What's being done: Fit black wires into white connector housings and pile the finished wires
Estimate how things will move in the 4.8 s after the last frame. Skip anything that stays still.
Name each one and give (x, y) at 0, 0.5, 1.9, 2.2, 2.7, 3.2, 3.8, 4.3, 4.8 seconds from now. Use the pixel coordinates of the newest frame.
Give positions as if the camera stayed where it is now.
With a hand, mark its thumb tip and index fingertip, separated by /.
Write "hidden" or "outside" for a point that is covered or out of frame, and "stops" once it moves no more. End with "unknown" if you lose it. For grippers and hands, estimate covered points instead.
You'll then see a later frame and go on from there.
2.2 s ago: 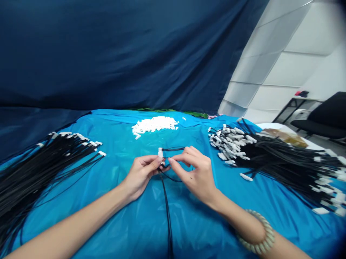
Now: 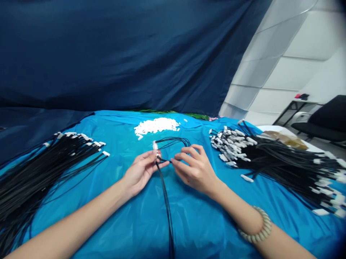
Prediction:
black wire harness with white connectors: (163, 183) (163, 185) (166, 183) (166, 183) (167, 183) (167, 183) (172, 159) (171, 156) (170, 173)
left hand: (158, 154)/(160, 153) (161, 154)/(162, 155) (165, 158)/(167, 159) (164, 158)/(167, 160) (165, 158)/(168, 161) (165, 157)/(166, 158) (159, 153)/(160, 154) (156, 152)/(158, 153) (162, 156)/(164, 157)
right hand: (177, 165)/(172, 163) (169, 175)/(163, 176) (178, 159)/(175, 160) (179, 159)/(176, 161) (176, 161)/(173, 162) (176, 161)/(171, 156) (169, 180)/(167, 184) (192, 149)/(189, 148) (176, 162)/(172, 160)

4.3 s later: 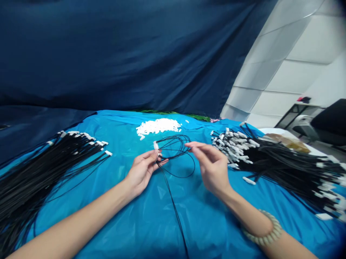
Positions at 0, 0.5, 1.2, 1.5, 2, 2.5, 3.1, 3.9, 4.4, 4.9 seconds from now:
black wire harness with white connectors: (174, 156) (173, 174) (175, 176) (174, 176) (174, 177) (174, 154) (174, 152) (177, 178) stops
left hand: (159, 152)/(161, 153) (165, 156)/(167, 157) (167, 158)/(170, 160) (167, 158)/(170, 161) (169, 159)/(171, 161) (156, 149)/(159, 149) (155, 149)/(158, 149) (167, 157)/(169, 159) stops
right hand: (195, 150)/(193, 149) (180, 162)/(175, 160) (180, 161)/(176, 162) (179, 162)/(176, 162) (177, 162)/(174, 161) (171, 178)/(168, 183) (201, 145)/(199, 144) (179, 159)/(177, 162) stops

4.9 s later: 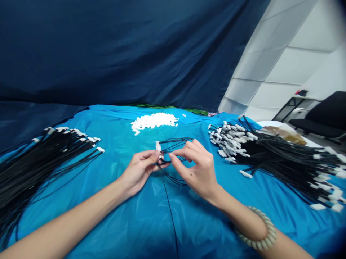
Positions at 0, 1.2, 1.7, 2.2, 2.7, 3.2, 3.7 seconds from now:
black wire harness with white connectors: (171, 176) (171, 149) (170, 172) (169, 172) (170, 175) (170, 124) (203, 147)
left hand: (161, 153)/(164, 156) (152, 147)/(154, 148) (158, 151)/(161, 153) (159, 151)/(161, 153) (161, 154)/(164, 156) (165, 160)/(166, 149) (157, 150)/(158, 144)
right hand: (173, 155)/(172, 159) (212, 126)/(206, 119) (176, 153)/(172, 155) (175, 154)/(171, 157) (172, 156)/(168, 158) (177, 145)/(179, 147) (291, 124)/(286, 131)

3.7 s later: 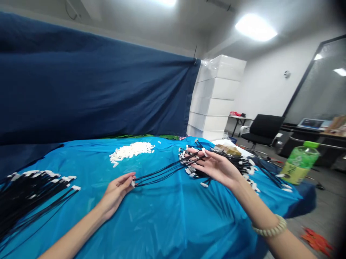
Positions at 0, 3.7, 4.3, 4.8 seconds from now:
black wire harness with white connector: hidden outside (12, 166) (65, 133)
left hand: (134, 179)/(135, 173) outside unknown
right hand: (205, 150)/(201, 155) (144, 183)/(138, 180) (143, 185)/(137, 181) (140, 178)/(135, 174)

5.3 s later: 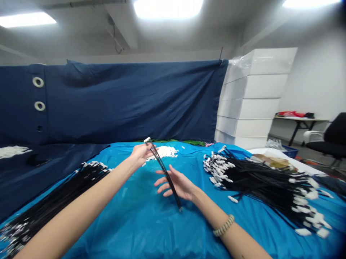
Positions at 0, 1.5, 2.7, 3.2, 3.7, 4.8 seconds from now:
black wire harness with white connector: (166, 175) (171, 194) (166, 197) stops
small white connector housing: hidden hidden (156, 160) (146, 172) (145, 176) (144, 176)
left hand: (152, 145)/(153, 144) (144, 177)/(147, 174) (144, 179)/(147, 178) (144, 175)/(147, 178) stops
right hand: (169, 166)/(156, 174) (181, 202)/(172, 195) (155, 159)/(155, 159) (147, 171)/(146, 169) (146, 175)/(144, 175) (145, 172)/(146, 174)

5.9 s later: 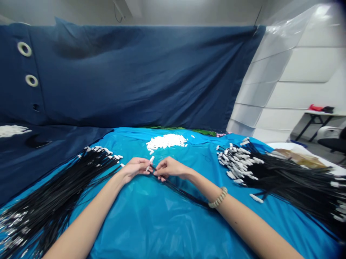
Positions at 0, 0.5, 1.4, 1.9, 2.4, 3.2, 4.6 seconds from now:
black wire harness with white connector: (183, 193) (169, 213) (171, 216) (171, 217) (171, 218) (173, 211) (177, 212)
small white connector housing: (152, 159) (157, 166) (158, 165) (159, 164) (158, 164) (161, 163) (165, 165)
left hand: (153, 164)/(153, 166) (158, 172)/(158, 173) (157, 168)/(158, 171) (160, 168)/(159, 171) (160, 169)/(160, 171) (163, 167)/(164, 170) (166, 168)/(168, 172)
right hand: (154, 173)/(156, 176) (158, 165)/(157, 166) (163, 167)/(159, 161) (163, 178)/(159, 174) (163, 175)/(159, 173) (179, 161)/(176, 158) (176, 169)/(172, 168)

